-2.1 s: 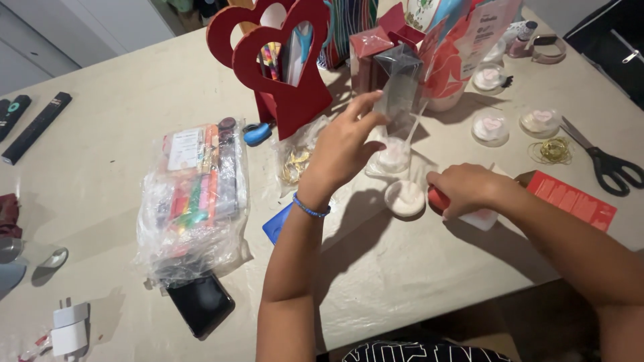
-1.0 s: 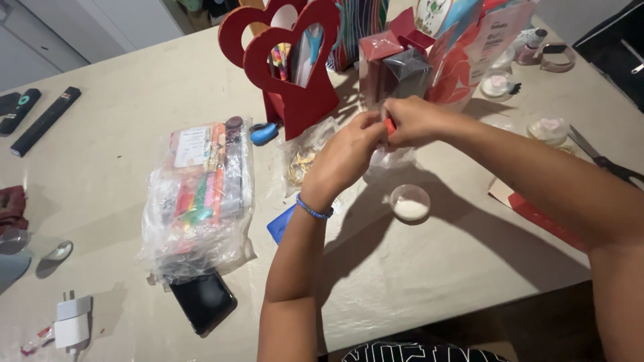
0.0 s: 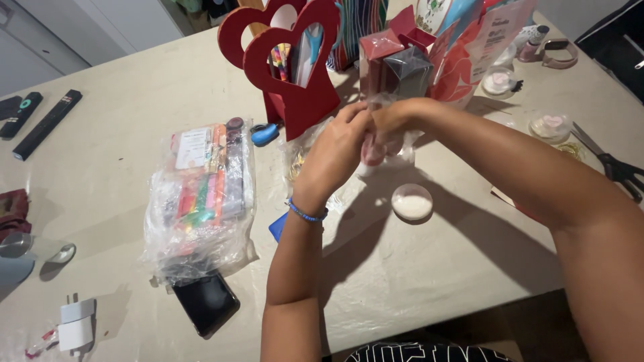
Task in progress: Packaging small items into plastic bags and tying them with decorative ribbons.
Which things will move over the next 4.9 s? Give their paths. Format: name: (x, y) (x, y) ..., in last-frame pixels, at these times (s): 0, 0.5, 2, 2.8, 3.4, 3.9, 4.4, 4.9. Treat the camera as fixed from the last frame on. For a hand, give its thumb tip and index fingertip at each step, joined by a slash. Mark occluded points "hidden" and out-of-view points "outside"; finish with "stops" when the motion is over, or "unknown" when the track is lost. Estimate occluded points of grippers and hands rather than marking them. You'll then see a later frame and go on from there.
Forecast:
round white soap: (412, 203) (412, 203) (419, 91) (424, 118) (428, 145) stops
clear cellophane gift bag: (389, 144) (387, 137) (409, 134) (398, 145) (401, 131) (397, 138) (398, 143) (396, 148)
left hand: (366, 138)/(369, 134) (349, 135)/(354, 131) (394, 140)/(396, 135) (390, 147)/(392, 138) (383, 133)/(385, 130) (383, 122)/(389, 122) (387, 122)/(394, 122) (398, 120)/(397, 105)
right hand: (370, 152)/(365, 141) (389, 118)/(413, 111) (418, 109)/(408, 79) (381, 144)/(378, 138) (425, 96)/(420, 85) (410, 127)/(412, 116) (407, 161)/(412, 109) (380, 136)/(382, 133)

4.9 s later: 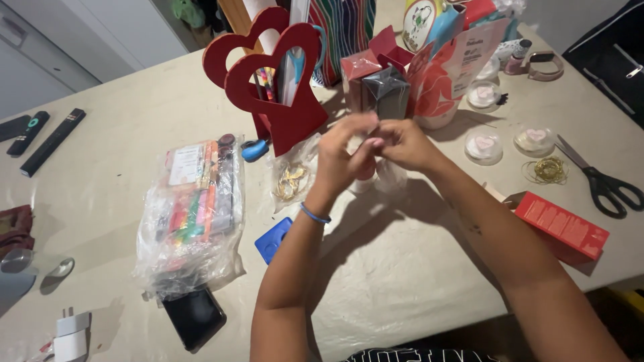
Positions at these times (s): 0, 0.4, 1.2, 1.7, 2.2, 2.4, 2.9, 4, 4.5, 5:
left hand: (380, 136)/(378, 122) (400, 168)/(388, 147) (383, 159)/(385, 156) (383, 164)/(381, 161) (393, 164)/(387, 161) (393, 162)/(392, 156) (393, 163)/(393, 156) (389, 154)/(399, 147) (386, 148)/(388, 142) (383, 135)/(386, 138)
right hand: (366, 150)/(368, 148) (363, 155)/(363, 144) (370, 139)/(374, 113) (372, 170)/(364, 133) (374, 135)/(376, 127) (386, 108)/(387, 100) (384, 136)/(384, 108) (396, 195)/(387, 140) (391, 192)/(387, 146) (389, 191)/(386, 141)

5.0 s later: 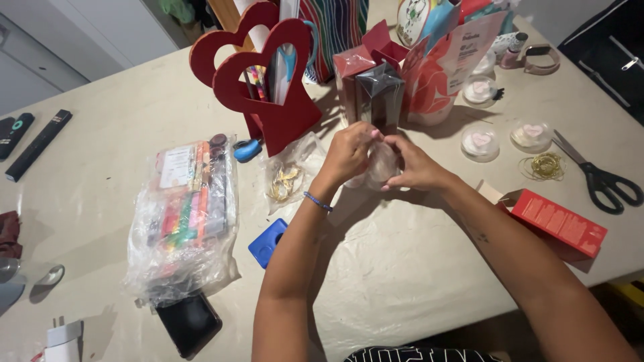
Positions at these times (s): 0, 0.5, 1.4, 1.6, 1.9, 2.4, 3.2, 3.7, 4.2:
clear cellophane gift bag: (377, 163) (378, 160) (352, 153) stops
blue tape dispenser: (267, 242) (267, 242) (267, 246) (236, 253) (257, 267) stops
packet of colorful ribbons: (183, 221) (183, 221) (183, 221) (183, 221) (177, 220) (154, 252) (228, 207) (228, 197) (240, 197)
left hand: (376, 132)/(379, 135) (375, 124)/(380, 132) (272, 228)/(268, 228) (194, 289)/(186, 291) (157, 247)/(153, 250) (84, 291)/(91, 276) (271, 234)/(271, 224) (289, 210)/(292, 204) (261, 211)/(266, 198)
right hand: (383, 187)/(380, 138) (381, 184)/(378, 138) (306, 227)/(297, 212) (269, 253)/(258, 245) (209, 273)/(195, 247) (215, 266)/(203, 239) (298, 213)/(294, 184) (312, 229)/(303, 220) (309, 235)/(298, 232)

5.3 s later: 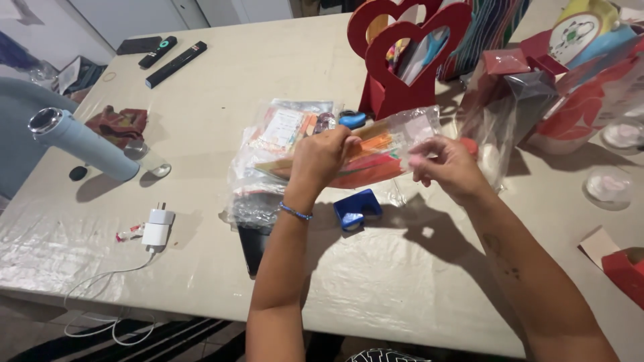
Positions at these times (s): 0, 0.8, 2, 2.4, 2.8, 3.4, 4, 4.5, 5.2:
packet of colorful ribbons: (357, 158) (360, 162) (360, 162) (353, 152) (317, 152) (321, 167) stops
orange pull-bow ribbon: hidden hidden hidden (426, 134) (511, 150) (490, 199) (508, 206) (511, 206) (508, 201)
left hand: (356, 139)/(348, 140) (357, 175)/(362, 150) (361, 176)/(366, 155) (357, 162)/(353, 146) (326, 150)/(325, 148) (512, 180)/(511, 170) (512, 188)/(518, 184) (519, 191)/(524, 193) (517, 187)/(531, 187)
right hand: (411, 161)/(415, 153) (422, 175)/(410, 177) (400, 179)/(391, 160) (447, 164)/(442, 142) (559, 151)/(590, 162) (530, 179)/(545, 188) (540, 179)/(548, 172) (533, 183)/(545, 164) (526, 188)/(539, 165)

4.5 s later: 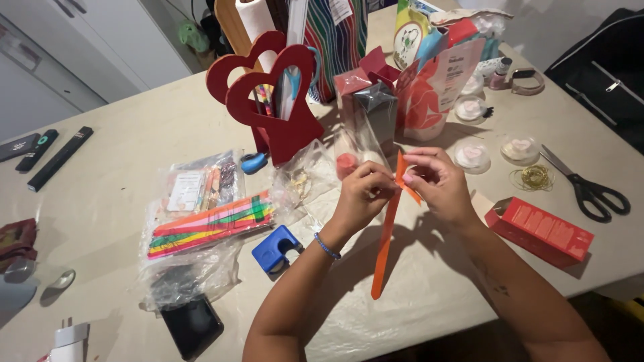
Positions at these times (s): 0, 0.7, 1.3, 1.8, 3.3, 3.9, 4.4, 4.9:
orange pull-bow ribbon: (393, 201) (389, 197) (393, 200) (395, 196) (430, 208) (420, 190) (404, 177) (396, 196)
left hand: (394, 186)/(396, 188) (391, 184)/(398, 181) (395, 185)/(405, 188) (394, 186)/(403, 187) (421, 204)/(423, 228) (417, 213)/(418, 201) (405, 183)/(402, 171) (370, 170)/(408, 168)
right hand: (404, 175)/(407, 156) (399, 182)/(403, 158) (414, 171)/(417, 151) (414, 173)/(411, 169) (527, 113)/(531, 113) (421, 171)/(417, 166) (407, 175)/(406, 174) (412, 188)/(413, 194)

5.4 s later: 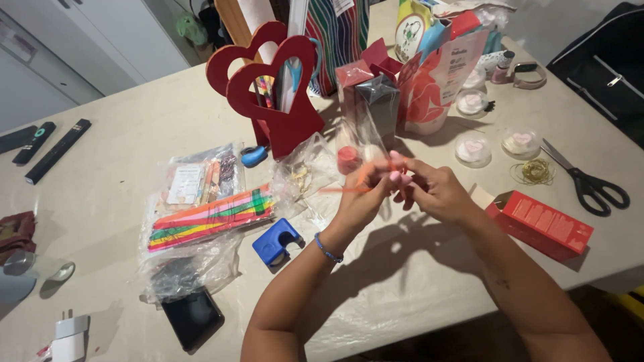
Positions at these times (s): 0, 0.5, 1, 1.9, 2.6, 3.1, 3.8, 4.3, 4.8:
orange pull-bow ribbon: (399, 186) (402, 162) (410, 156) (398, 147) (376, 146) (375, 168) (384, 177) (374, 172) (357, 153)
left hand: (409, 174)/(410, 162) (405, 179)/(396, 168) (389, 171)/(390, 161) (349, 151)/(347, 160) (345, 159)/(347, 161) (378, 196)/(352, 138) (360, 185)/(356, 190) (343, 183)/(340, 183) (331, 148)/(330, 150)
right hand: (404, 183)/(390, 166) (406, 176)/(405, 181) (454, 142)/(459, 159) (493, 165)/(486, 184) (375, 163)/(380, 144) (378, 179)/(378, 160) (402, 167)/(395, 165) (406, 152)/(406, 153) (384, 128)/(386, 129)

